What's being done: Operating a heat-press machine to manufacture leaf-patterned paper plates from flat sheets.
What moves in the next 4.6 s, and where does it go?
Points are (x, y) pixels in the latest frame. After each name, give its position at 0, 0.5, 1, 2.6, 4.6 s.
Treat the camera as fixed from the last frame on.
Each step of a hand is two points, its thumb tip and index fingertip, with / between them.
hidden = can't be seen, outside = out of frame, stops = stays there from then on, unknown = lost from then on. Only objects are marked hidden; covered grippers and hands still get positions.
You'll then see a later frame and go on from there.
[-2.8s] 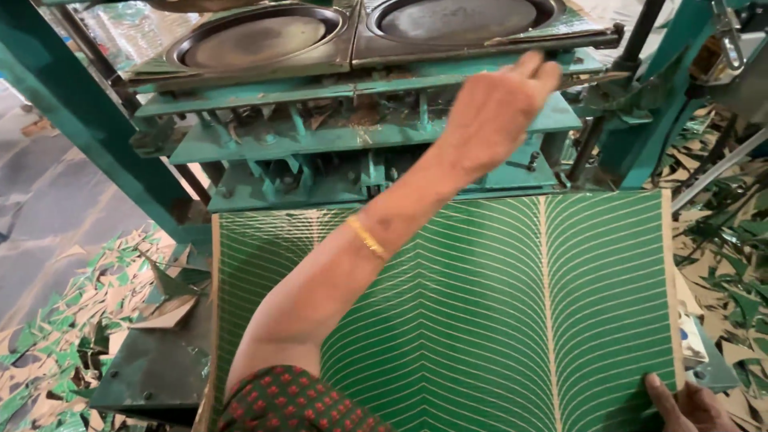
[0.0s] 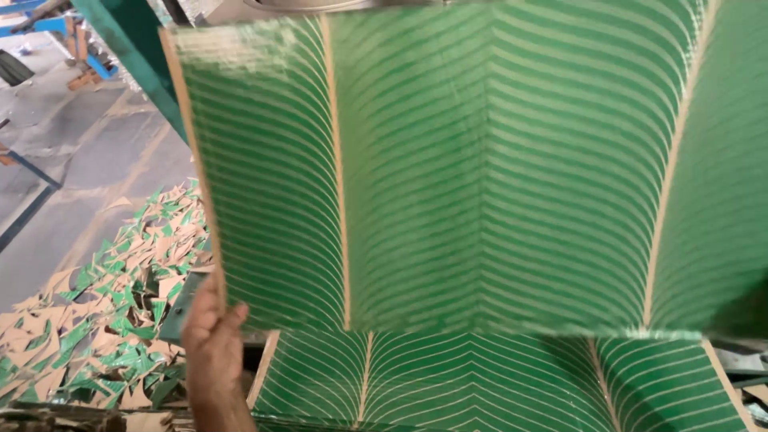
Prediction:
green leaf-patterned paper sheet: (486, 168) (476, 38) outside hidden hidden
left hand: (243, 305)/(229, 267) (121, 115)/(149, 110) outside (356, 145)/(355, 139) (437, 221)/(412, 206)

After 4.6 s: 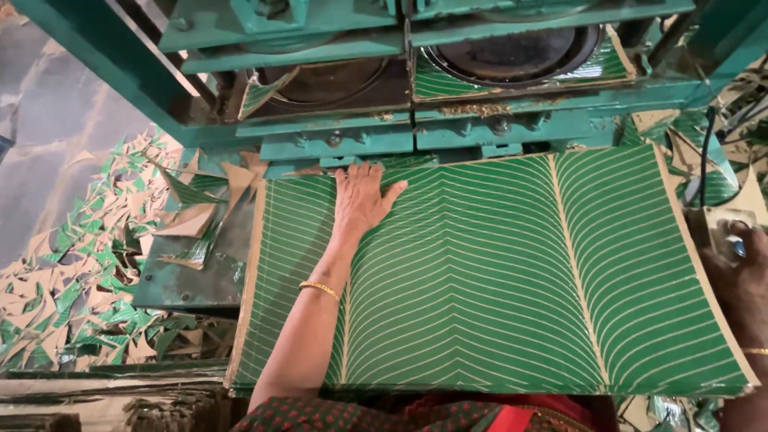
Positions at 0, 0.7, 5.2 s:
green leaf-patterned paper sheet: (449, 276) (449, 276) (491, 189)
left hand: (406, 185)/(379, 171) (480, 122)/(465, 67) (251, 216)/(256, 199)
right hand: (701, 256)/(728, 244) (698, 304)/(715, 299) (766, 300)/(763, 275)

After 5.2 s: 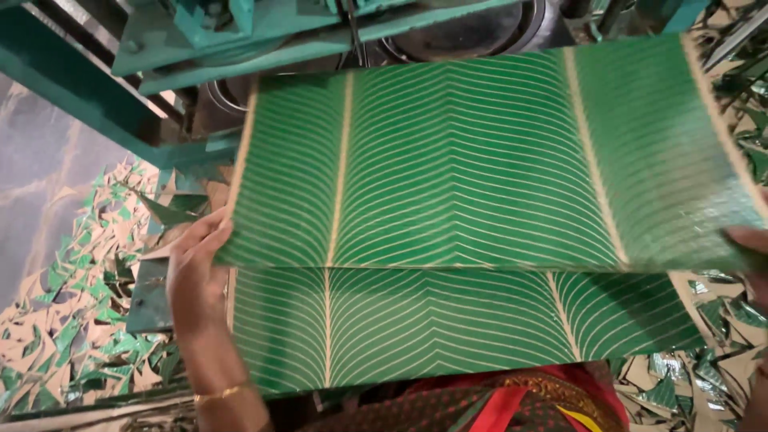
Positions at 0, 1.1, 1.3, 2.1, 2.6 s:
green leaf-patterned paper sheet: (454, 166) (398, 64) (400, 64) (399, 62) (362, 70)
left hand: (225, 224)/(230, 207) (224, 135)/(224, 130) (226, 137)/(218, 129) (213, 134)/(205, 125) (264, 240)/(256, 238)
right hand: (730, 234)/(726, 211) (626, 27)/(624, 32) (627, 32)/(621, 34) (617, 27)/(608, 40) (682, 115)/(691, 112)

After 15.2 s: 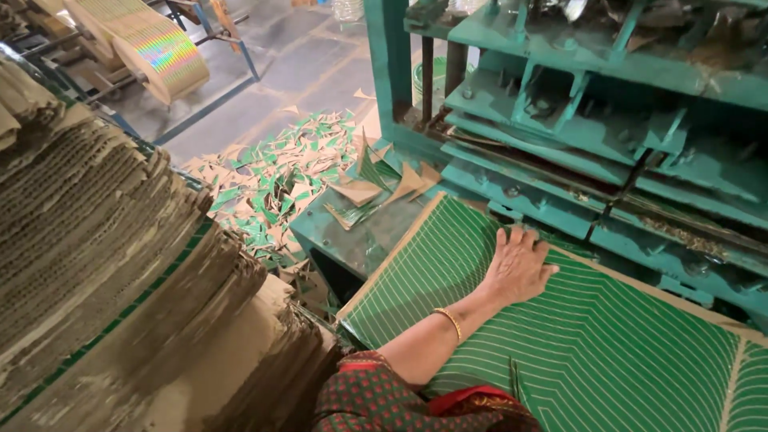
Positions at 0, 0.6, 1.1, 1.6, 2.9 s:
left hand: (556, 271)/(541, 252) (566, 276)/(554, 251) (579, 278)/(575, 251) (737, 253)/(766, 206) (724, 258)/(737, 246)

